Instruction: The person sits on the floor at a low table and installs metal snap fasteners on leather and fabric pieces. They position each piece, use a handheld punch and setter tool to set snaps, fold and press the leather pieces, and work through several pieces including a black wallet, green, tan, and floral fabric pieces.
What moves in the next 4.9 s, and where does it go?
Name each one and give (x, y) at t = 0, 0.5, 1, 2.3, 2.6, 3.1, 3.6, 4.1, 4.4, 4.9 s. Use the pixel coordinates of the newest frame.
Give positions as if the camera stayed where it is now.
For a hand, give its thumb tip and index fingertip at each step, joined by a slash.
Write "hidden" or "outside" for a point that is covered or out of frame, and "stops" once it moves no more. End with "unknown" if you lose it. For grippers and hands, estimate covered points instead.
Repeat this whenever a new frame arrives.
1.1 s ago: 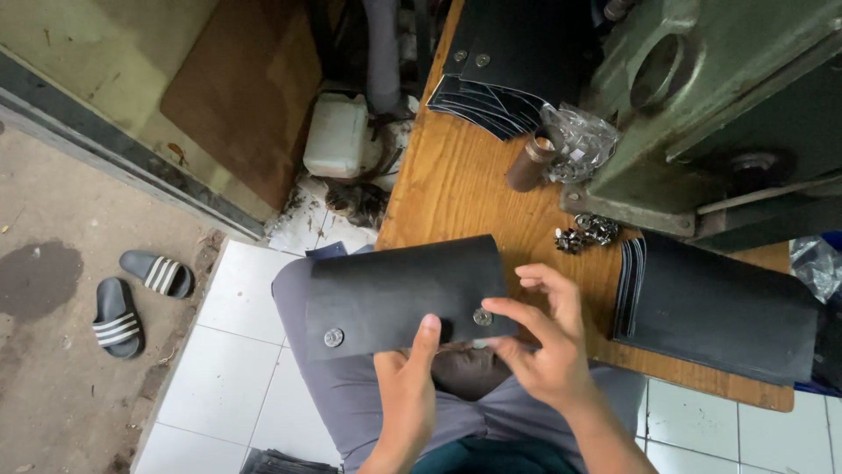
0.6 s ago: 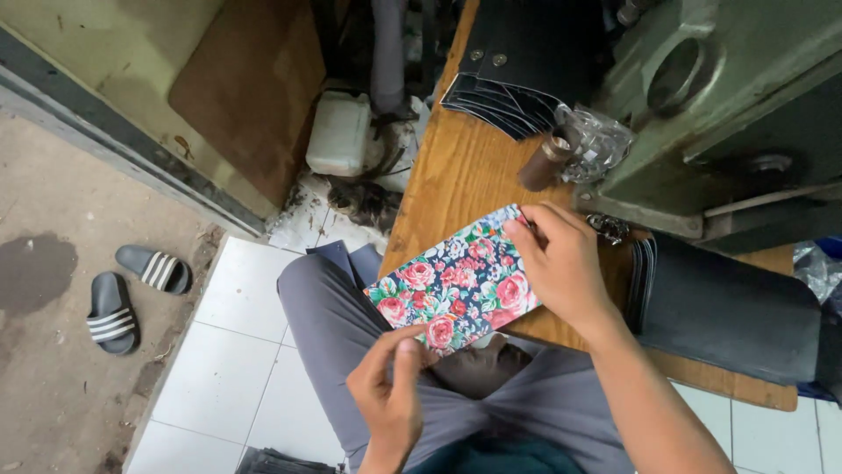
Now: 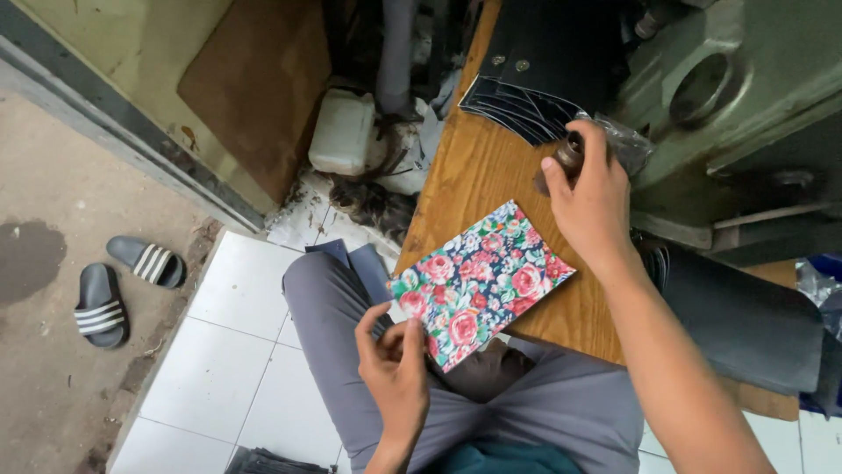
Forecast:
floral panel with black leather backing: (479, 283) (482, 271) (486, 261) (490, 270) (496, 274) (491, 274) (492, 271) stops
brown cylindrical metal setter tool: (560, 163) (509, 213) (467, 239) (451, 247) (456, 255) (454, 239) (433, 252) (436, 236) (423, 258) (458, 228)
left hand: (416, 326)/(391, 306) (425, 291)/(407, 262) (428, 280)/(413, 242) (437, 284)/(419, 248) (440, 287)/(423, 250) (441, 288)/(419, 246) (442, 288)/(418, 245) (441, 289)/(417, 245) (441, 291)/(419, 257) (441, 286)/(418, 242)
right hand: (549, 167)/(573, 125) (506, 224)/(521, 179) (465, 202)/(459, 226) (440, 220)/(437, 245) (440, 227)/(441, 257) (452, 206)/(445, 230) (417, 223)/(418, 253) (428, 195)/(424, 220) (396, 237)/(405, 266) (461, 190)/(452, 217)

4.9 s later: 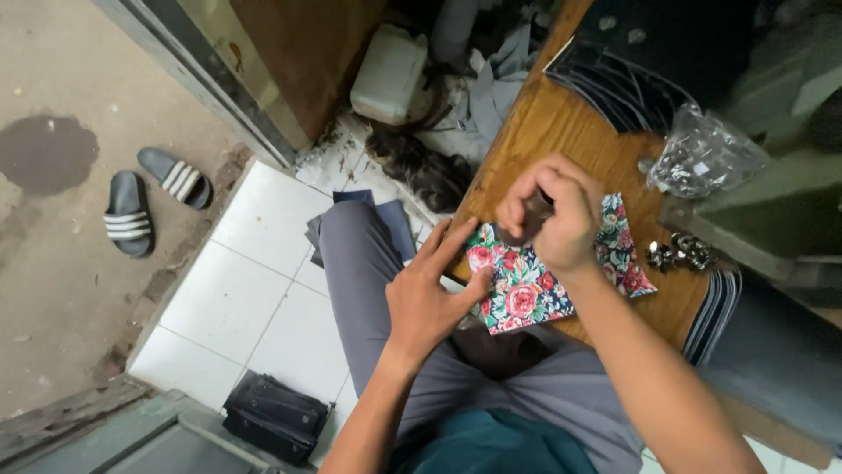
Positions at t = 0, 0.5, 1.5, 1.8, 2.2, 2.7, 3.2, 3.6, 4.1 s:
floral panel with black leather backing: (555, 263) (520, 280) (511, 260) (509, 257) (509, 260) stops
brown cylindrical metal setter tool: (529, 216) (616, 291) (577, 230) (614, 240) (627, 256) (622, 239) (578, 231) (582, 227) (701, 292)
left hand: (491, 272)/(475, 221) (447, 248)/(456, 196) (566, 296)/(561, 229) (565, 292)/(562, 225) (560, 293)/(563, 226) (555, 297)/(557, 232) (554, 303)/(536, 219) stops
right hand: (543, 175)/(524, 203) (661, 263)/(627, 279) (559, 200)/(554, 225) (625, 218)/(607, 232) (644, 236)/(625, 250) (650, 206)/(622, 225) (575, 200)/(561, 231) (586, 190)/(567, 217) (752, 267)/(715, 274)

